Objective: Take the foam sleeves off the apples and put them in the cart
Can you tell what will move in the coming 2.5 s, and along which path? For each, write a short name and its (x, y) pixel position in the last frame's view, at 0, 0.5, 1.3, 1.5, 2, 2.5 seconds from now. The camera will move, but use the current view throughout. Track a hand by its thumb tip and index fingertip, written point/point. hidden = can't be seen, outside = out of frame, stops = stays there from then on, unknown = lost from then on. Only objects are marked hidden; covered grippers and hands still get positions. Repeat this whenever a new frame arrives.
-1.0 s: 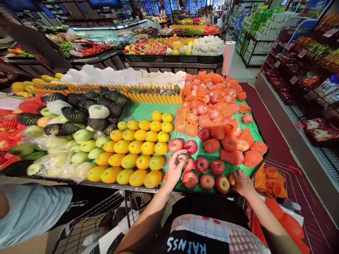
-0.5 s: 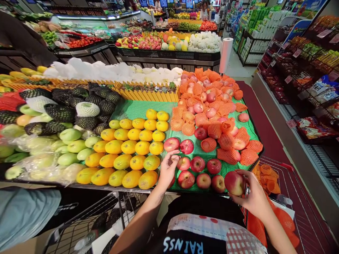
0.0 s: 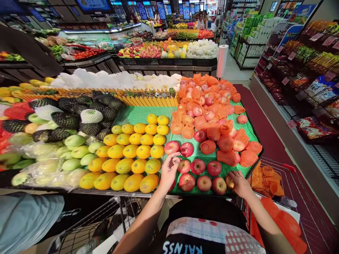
red apple: (228, 157) (229, 157) (229, 168) (234, 172) (252, 173) (227, 163)
orange foam sleeve: (228, 157) (228, 157) (223, 156) (225, 158) (229, 144) (134, 137)
left hand: (180, 158)/(180, 155) (182, 159)/(181, 156) (205, 174)/(208, 167) (216, 174)/(222, 169) (222, 159)/(225, 153) (149, 151)/(142, 143)
right hand: (235, 186)/(227, 175) (239, 161)/(235, 153) (226, 176)/(232, 161) (228, 177)/(238, 163) (244, 177)/(258, 168) (228, 171)/(229, 159)

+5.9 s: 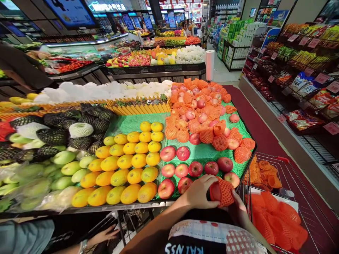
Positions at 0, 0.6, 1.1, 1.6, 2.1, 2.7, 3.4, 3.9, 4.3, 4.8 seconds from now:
red apple: (217, 192) (215, 189) (202, 176) (204, 177) (222, 188) (200, 151) (197, 151) stops
orange foam sleeve: (225, 193) (226, 190) (283, 202) (269, 201) hidden hidden hidden hidden hidden hidden
left hand: (220, 207)/(221, 184) (217, 201)/(217, 178) (202, 182)/(200, 168) (207, 186)/(204, 169) (215, 192)/(221, 186) (202, 160)/(202, 146) (197, 156)/(196, 142) (173, 161)/(169, 144) (195, 147)/(193, 137) (200, 144)/(195, 134)

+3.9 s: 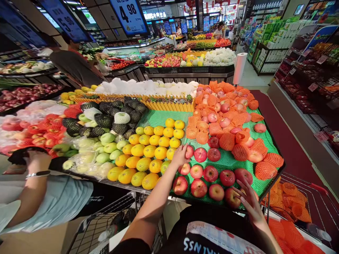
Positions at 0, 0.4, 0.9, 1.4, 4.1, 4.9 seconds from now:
dark red apple: (213, 143) (213, 143) (215, 140) (226, 147) (228, 159) (228, 159)
large red apple: (239, 153) (239, 153) (239, 153) (239, 153) hidden (232, 204)
orange foam sleeve: (239, 153) (239, 153) (239, 153) (239, 153) hidden (228, 202)
left hand: (190, 161)/(189, 143) (213, 152)/(212, 141) (219, 149)/(215, 139) (227, 156)/(226, 138) (220, 212)/(221, 189) (225, 222)/(231, 193)
right hand: (242, 196)/(243, 180) (244, 198)/(244, 183) (250, 202)/(249, 189) (241, 194)/(239, 182) unknown

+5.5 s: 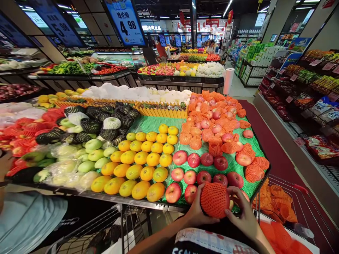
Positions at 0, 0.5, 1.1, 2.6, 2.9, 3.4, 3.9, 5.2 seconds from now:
large red apple: (216, 200) (219, 201) (220, 198) (226, 200) (224, 202) (240, 166) (229, 156) (232, 156)
orange foam sleeve: (214, 200) (219, 201) (220, 198) (219, 179) (216, 179) (206, 186) (203, 183) hidden
left hand: (218, 226)/(207, 184) (214, 215)/(208, 197) (214, 194)/(212, 194) (214, 182)/(214, 183) (215, 186)/(213, 187) (205, 185)/(203, 188) (199, 182)/(198, 186) (204, 188)/(204, 186)
right hand: (225, 207)/(226, 192) (218, 222)/(226, 190) (224, 216)/(226, 188) (220, 213)/(237, 191) (217, 212)/(231, 187) (240, 174)/(240, 158) (232, 164)/(230, 149) unknown

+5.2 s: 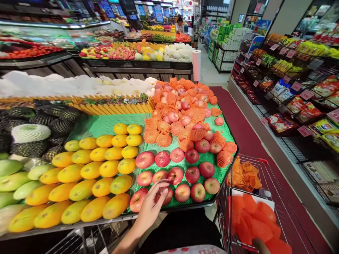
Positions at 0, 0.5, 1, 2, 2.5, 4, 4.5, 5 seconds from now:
red apple: hidden hidden hidden (224, 166) (194, 182) (191, 197) (196, 186) (219, 185)
orange foam sleeve: hidden hidden hidden (226, 171) (200, 181) (195, 188) (196, 184) (196, 185)
left hand: (168, 188)/(170, 185) (144, 187)/(148, 186) (158, 171)/(161, 171) (182, 176)/(185, 177) (199, 187)/(198, 171) (188, 203)/(194, 180) (188, 185)/(192, 177) (185, 180)/(190, 182)

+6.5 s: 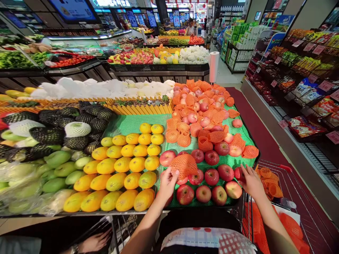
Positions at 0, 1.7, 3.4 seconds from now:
left hand: (179, 170)/(175, 176) (197, 184)/(200, 185) (209, 184)/(202, 157)

